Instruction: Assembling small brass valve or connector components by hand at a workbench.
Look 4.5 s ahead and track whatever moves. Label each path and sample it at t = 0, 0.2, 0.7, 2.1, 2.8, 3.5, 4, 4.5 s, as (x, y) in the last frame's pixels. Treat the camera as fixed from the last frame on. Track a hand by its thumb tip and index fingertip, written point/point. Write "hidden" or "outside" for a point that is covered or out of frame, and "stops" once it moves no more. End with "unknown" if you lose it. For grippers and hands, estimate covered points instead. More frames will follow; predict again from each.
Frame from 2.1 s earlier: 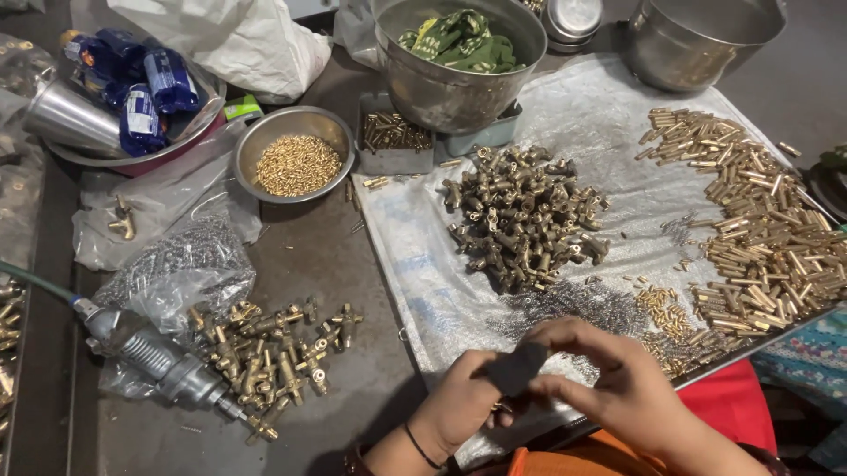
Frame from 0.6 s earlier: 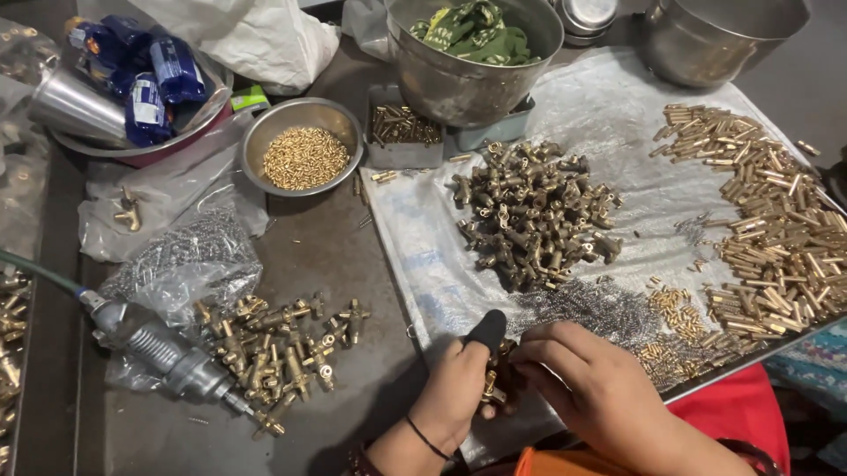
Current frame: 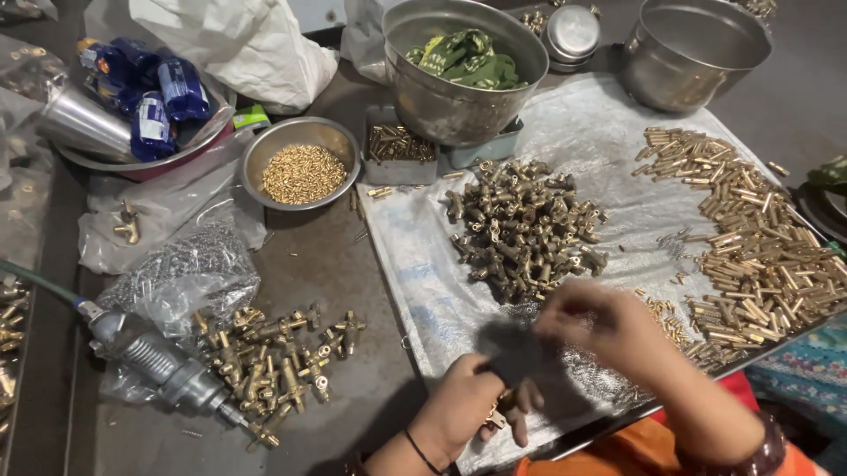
bunch of brass valve bodies: (498, 410) (495, 400) (486, 366) (507, 364) (511, 371) (521, 375) (511, 417) (504, 412)
left hand: (522, 360)/(529, 399) (511, 353)/(525, 387) (494, 345)/(507, 338) (528, 379)/(530, 371) (529, 388)/(535, 377) (523, 402)/(545, 372) (531, 390)/(539, 403) (528, 375)/(539, 395)
right hand: (548, 332)/(547, 322) (595, 265)/(600, 245) (565, 319)/(558, 304) (711, 300)/(719, 289) (698, 298)/(716, 285) (565, 343)/(546, 326) (559, 388)/(548, 343) (698, 287)/(687, 272)

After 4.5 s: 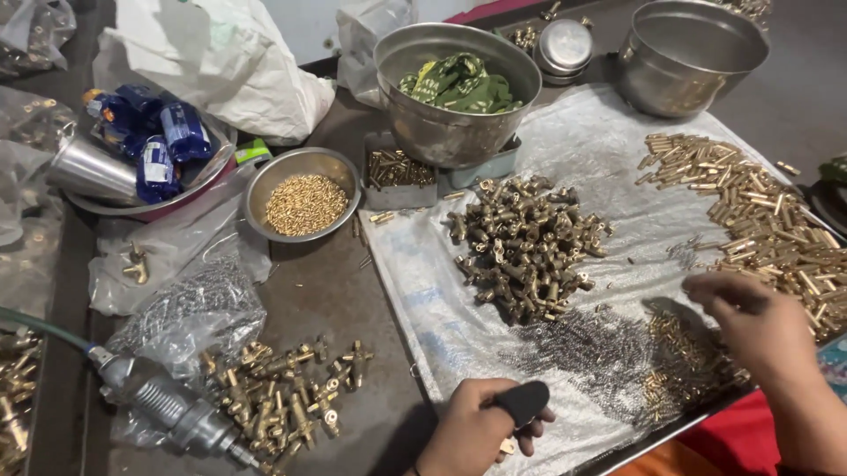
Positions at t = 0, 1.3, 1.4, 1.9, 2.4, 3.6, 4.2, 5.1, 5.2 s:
bunch of brass valve bodies: (511, 436) (501, 423) (501, 424) (508, 430) (503, 436) (524, 405) (516, 399) (528, 402) (531, 406)
left hand: (533, 397)/(545, 418) (507, 357)/(518, 390) (508, 359)/(516, 396) (498, 385)/(503, 390) (529, 391)/(529, 404) (538, 422)/(551, 412) (523, 425)/(544, 398) (550, 409)/(556, 390) (559, 418)/(565, 394)
right hand: (704, 297)/(692, 282) (541, 415)/(535, 394) (542, 419)/(534, 388) (544, 414)/(547, 397) (595, 291)/(593, 274) (585, 382)/(582, 358) (564, 396)/(551, 378) (728, 302)/(740, 289) (733, 309)/(745, 302)

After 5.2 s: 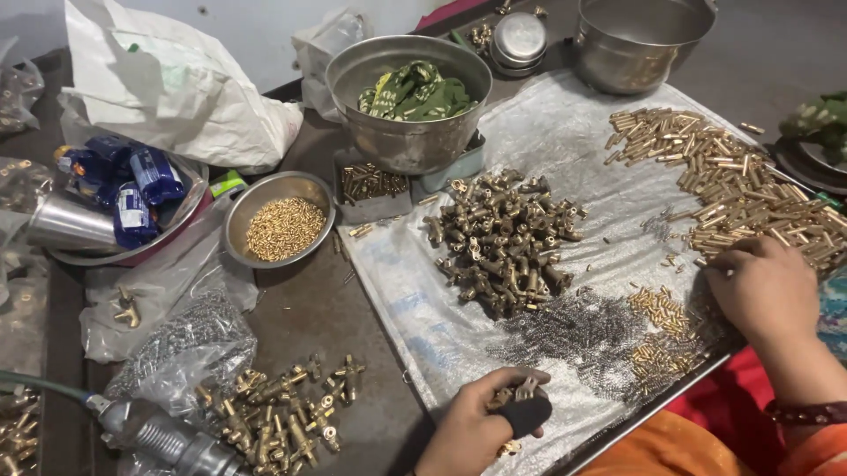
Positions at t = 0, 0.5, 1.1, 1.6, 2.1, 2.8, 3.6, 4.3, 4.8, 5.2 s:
bunch of brass valve bodies: (516, 399) (509, 402) (504, 412) (512, 419) (500, 427) (491, 416) (487, 420) (485, 420) (489, 421) (493, 416)
left hand: (543, 407)/(549, 383) (528, 419)/(532, 388) (531, 431)/(539, 419) (549, 438)/(548, 431) (529, 405)/(543, 418) (498, 361)/(518, 387) (484, 361)/(504, 362) (483, 358)/(501, 367) (493, 364)/(509, 369) (485, 359)/(513, 381)
right hand: (712, 275)/(722, 267) (554, 361)/(544, 346) (536, 403)/(523, 387) (537, 412)/(528, 395) (578, 326)/(566, 303) (597, 267)/(593, 261) (521, 402)/(511, 377) (520, 404)/(512, 378) (522, 403)/(517, 374) (538, 374)/(527, 353)

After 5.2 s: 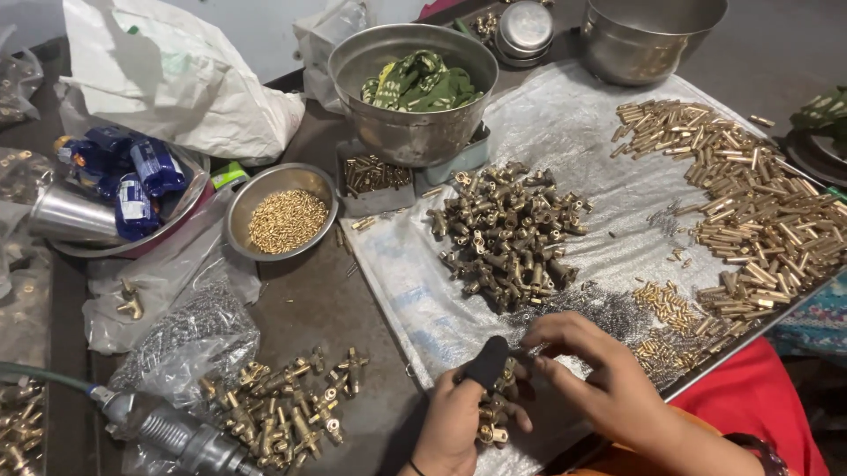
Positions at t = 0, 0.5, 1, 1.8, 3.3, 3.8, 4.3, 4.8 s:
bunch of brass valve bodies: (498, 407) (513, 428) (504, 425) (492, 402) (501, 418) (500, 418) (492, 405) hidden
left hand: (490, 351)/(519, 373) (520, 348)/(567, 359) (517, 366)/(535, 385) (479, 343)/(514, 374) (508, 358)/(528, 376) (508, 365)/(530, 375) (499, 382)/(517, 369) (296, 390)/(258, 367)
right hand: (545, 367)/(533, 344) (538, 387)/(528, 395) (532, 395)/(528, 379) (642, 279)/(648, 271) (542, 400)/(537, 383) (540, 399)/(537, 381) (543, 415)/(532, 390) (579, 384)/(568, 359)

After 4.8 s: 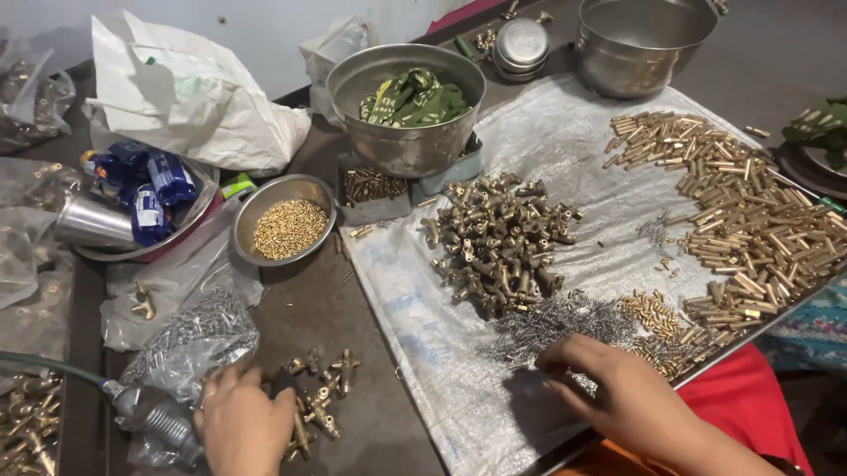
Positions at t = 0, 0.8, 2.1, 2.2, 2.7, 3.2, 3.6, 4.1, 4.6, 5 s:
brass valve body: hidden hidden (479, 392) (481, 392) (491, 391) (486, 397) (487, 398) (481, 388) (509, 385) (506, 391)
heap of small steel springs: (566, 325) (566, 325) (582, 296) (581, 294) (576, 286) (559, 284) stops
left hand: (289, 390)/(255, 367) (520, 412)/(530, 382) (511, 409)/(521, 381) (515, 414)/(524, 390) (505, 416)/(515, 375) (505, 414)/(517, 396) (497, 411)/(512, 392) (502, 409)/(510, 388) (510, 417)/(532, 384) (518, 413)/(526, 394)
right hand: (553, 388)/(543, 364) (560, 295)/(550, 281) (598, 303)/(584, 299) (642, 274)/(627, 268) (558, 355)/(558, 303) (628, 340)/(621, 321) (638, 275)/(638, 265) (634, 282)/(634, 272) (561, 355)/(549, 338) (530, 392)/(524, 382)

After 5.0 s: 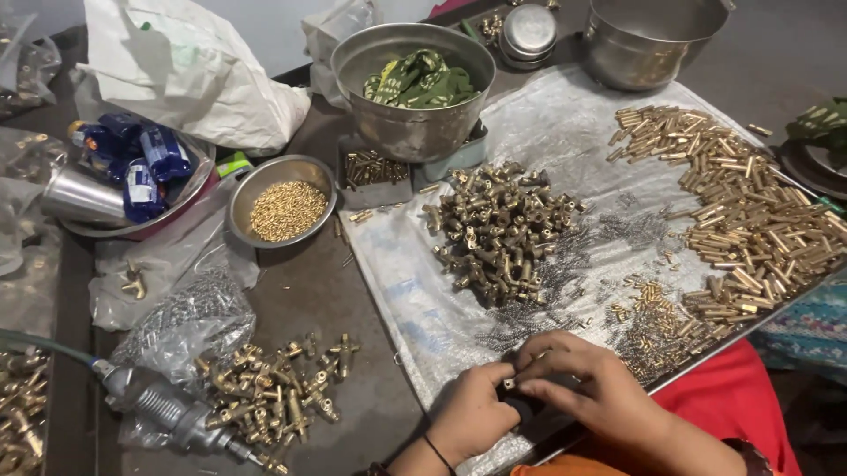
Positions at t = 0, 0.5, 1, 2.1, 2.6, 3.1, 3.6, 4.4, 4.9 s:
brass valve body: (508, 386) (517, 386) (516, 384) hidden (506, 403) (489, 385) (494, 384) (496, 411) hidden
left hand: (520, 408)/(529, 389) (516, 415)/(541, 393) (515, 411)/(541, 389) (528, 404)/(531, 412) (508, 373)/(524, 400) (492, 347)/(509, 389) (481, 356)/(493, 368) (502, 374)/(516, 396) (504, 394)/(522, 384)
right hand: (536, 388)/(530, 378) (709, 303)/(695, 290) (664, 285)/(668, 270) (527, 399)/(523, 381) (607, 325)/(598, 309) (582, 331)/(584, 315) (510, 390)/(503, 371) (534, 300)/(533, 284) (535, 286)/(540, 273)

